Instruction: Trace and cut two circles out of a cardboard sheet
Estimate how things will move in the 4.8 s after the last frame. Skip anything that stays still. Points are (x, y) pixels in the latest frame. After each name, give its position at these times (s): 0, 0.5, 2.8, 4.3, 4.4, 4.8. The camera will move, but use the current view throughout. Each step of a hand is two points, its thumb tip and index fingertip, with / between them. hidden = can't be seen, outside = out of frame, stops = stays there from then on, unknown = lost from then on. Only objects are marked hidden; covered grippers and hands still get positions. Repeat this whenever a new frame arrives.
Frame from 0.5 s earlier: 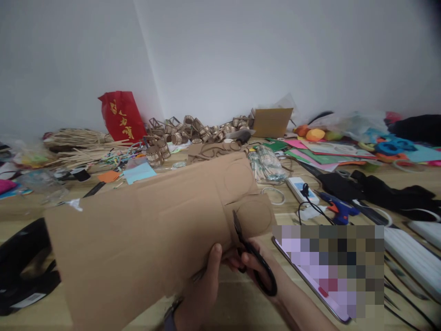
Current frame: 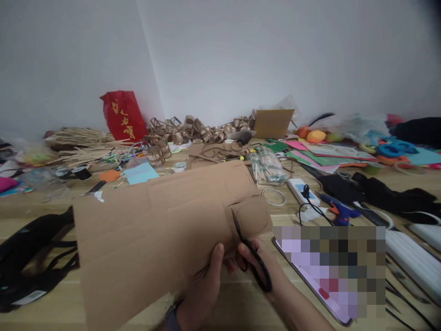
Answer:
black scissors: (248, 251) (251, 253) (247, 250) (271, 242) (266, 242) (251, 253)
large brown cardboard sheet: (160, 235) hidden hidden (250, 184) (244, 183) (208, 177)
right hand: (238, 243)/(241, 259) (240, 249)/(249, 261) (250, 226)/(228, 247) (252, 225)/(249, 230) (248, 226)/(247, 232) (234, 260)/(228, 246)

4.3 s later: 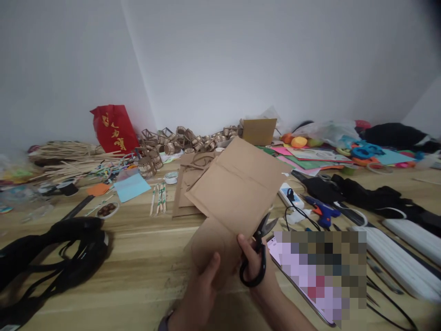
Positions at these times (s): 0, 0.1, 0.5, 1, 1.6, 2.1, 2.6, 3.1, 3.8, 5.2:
black scissors: (258, 246) (253, 247) (239, 259) (241, 261) (239, 263) (241, 258) (238, 263) (243, 269) (240, 262) (240, 262)
large brown cardboard sheet: (236, 191) (230, 191) (195, 187) (213, 192) (211, 192) (216, 199) (210, 211) (203, 209) (213, 210) (215, 205)
left hand: (218, 261)/(218, 247) (212, 254)/(214, 248) (190, 232)/(191, 232) (200, 242)/(207, 242) (199, 242)/(203, 238) (162, 222)/(166, 214) (192, 228)/(190, 245) (190, 226)/(188, 242) (199, 234)/(194, 250) (201, 237)/(193, 253)
right hand: (239, 231)/(238, 237) (235, 233)/(235, 238) (223, 268)/(218, 255) (224, 266)/(213, 260) (220, 263)/(214, 267) (220, 258)/(227, 263) (226, 272)/(228, 267) (229, 268)/(235, 287) (222, 263)/(234, 269) (219, 268)/(231, 273)

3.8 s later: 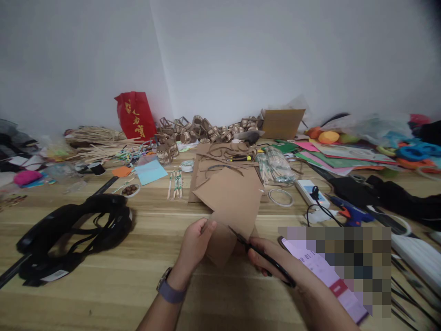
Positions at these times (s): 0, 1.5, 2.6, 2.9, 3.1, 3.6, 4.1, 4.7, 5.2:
large brown cardboard sheet: (230, 200) (233, 195) (228, 193) (229, 193) (229, 191) (229, 195) (234, 196) (233, 196) (240, 194)
left hand: (215, 220)/(210, 234) (218, 223)/(209, 237) (216, 223)/(210, 236) (217, 224)/(209, 237) (216, 223)/(208, 237) (217, 223)/(211, 236) (223, 227)/(215, 241) (226, 230)/(218, 245) (226, 230)/(221, 244)
right hand: (239, 250)/(248, 258) (234, 255)/(245, 260) (243, 247)/(236, 233) (244, 246)/(242, 244) (242, 247)/(243, 248) (245, 246)/(247, 250) (245, 247)/(249, 263) (249, 248)/(251, 258) (246, 247)/(258, 264)

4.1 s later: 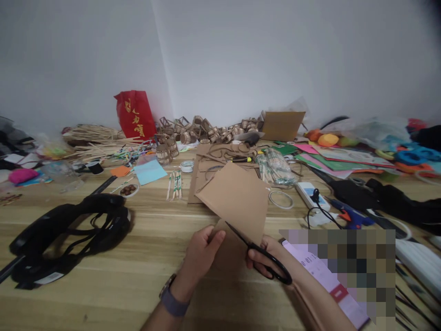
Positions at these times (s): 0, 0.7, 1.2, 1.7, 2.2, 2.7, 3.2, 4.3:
black scissors: (256, 250) (260, 250) (259, 252) (271, 252) (286, 253) (268, 248) (250, 250) (249, 251)
large brown cardboard sheet: (235, 198) (234, 197) (242, 195) (238, 198) (227, 200) (234, 208) (236, 201) (239, 205)
small cardboard piece with traced circle: (227, 250) (232, 250) (231, 251) (227, 250) (221, 248) (220, 259) (221, 266) (230, 278)
left hand: (224, 230)/(215, 243) (226, 233)/(219, 247) (227, 232)/(221, 247) (224, 229)/(223, 241) (219, 225)/(217, 237) (226, 240)/(218, 249) (228, 246)/(217, 254) (223, 208)/(214, 216)
right hand: (246, 250)/(250, 266) (250, 251)/(252, 262) (248, 251)/(259, 268) unknown

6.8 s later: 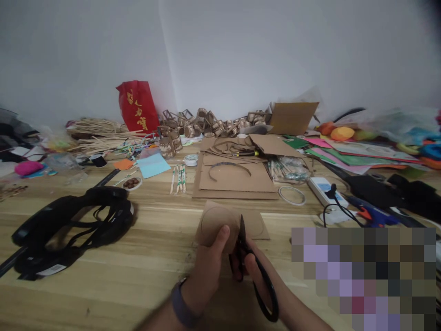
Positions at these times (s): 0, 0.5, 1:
left hand: (228, 224)/(233, 241) (225, 223)/(232, 231) (224, 221)/(233, 232)

